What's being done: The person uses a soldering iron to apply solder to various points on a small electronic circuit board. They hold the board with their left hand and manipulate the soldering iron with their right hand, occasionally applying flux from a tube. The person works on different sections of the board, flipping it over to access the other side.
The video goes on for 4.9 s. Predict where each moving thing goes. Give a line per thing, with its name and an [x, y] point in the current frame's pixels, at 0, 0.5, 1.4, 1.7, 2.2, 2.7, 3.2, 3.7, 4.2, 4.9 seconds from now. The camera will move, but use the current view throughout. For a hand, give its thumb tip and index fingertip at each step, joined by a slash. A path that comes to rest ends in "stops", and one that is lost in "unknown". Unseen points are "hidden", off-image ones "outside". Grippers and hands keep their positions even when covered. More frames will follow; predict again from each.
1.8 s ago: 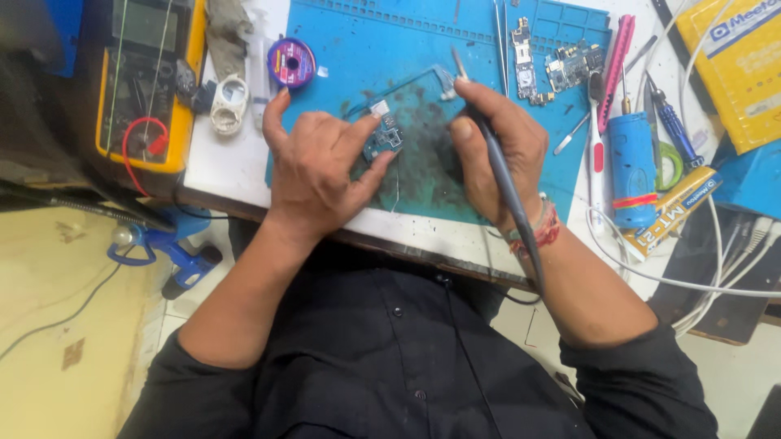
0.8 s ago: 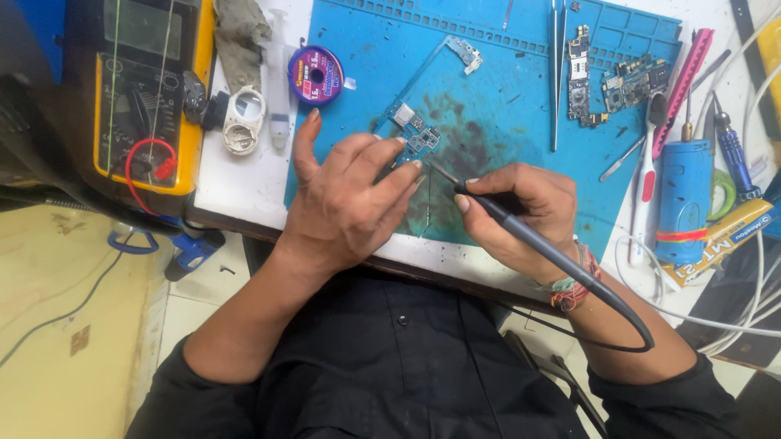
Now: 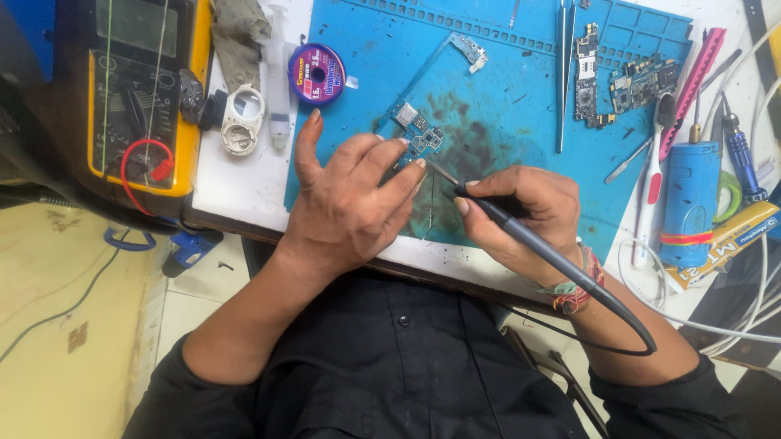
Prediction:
right hand: [462, 202]/[476, 191] [463, 202]/[476, 191] [463, 202]/[477, 190] [464, 201]/[478, 190] [464, 200]/[478, 189] [464, 200]/[478, 189] [464, 200]/[478, 188] [464, 199]/[478, 187] [466, 198]/[480, 188] [476, 192]/[491, 175]

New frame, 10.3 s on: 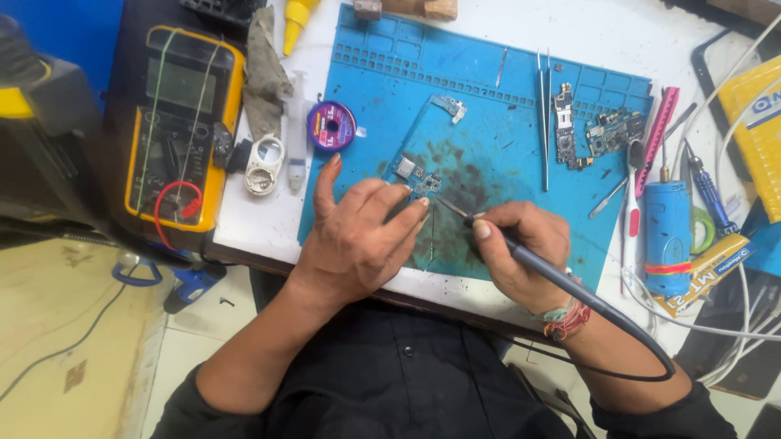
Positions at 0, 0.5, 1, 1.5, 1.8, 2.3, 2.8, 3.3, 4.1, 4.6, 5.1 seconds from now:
small blue circuit board with a long thin arm: [416, 177] [430, 187] [421, 182] [419, 181] [418, 179] [419, 179] [418, 179] [419, 179] [419, 179] [420, 179] [422, 185]
left hand: [416, 226]/[424, 199] [426, 222]/[429, 169] [430, 220]/[429, 196] stops
right hand: [481, 220]/[487, 222] [496, 218]/[507, 210] [486, 219]/[496, 212] [479, 220]/[491, 214] [477, 220]/[489, 216] [478, 219]/[488, 214] [476, 219]/[486, 214] [476, 220]/[485, 213] [474, 220]/[483, 212] [484, 216]/[495, 208] [475, 225]/[487, 219]

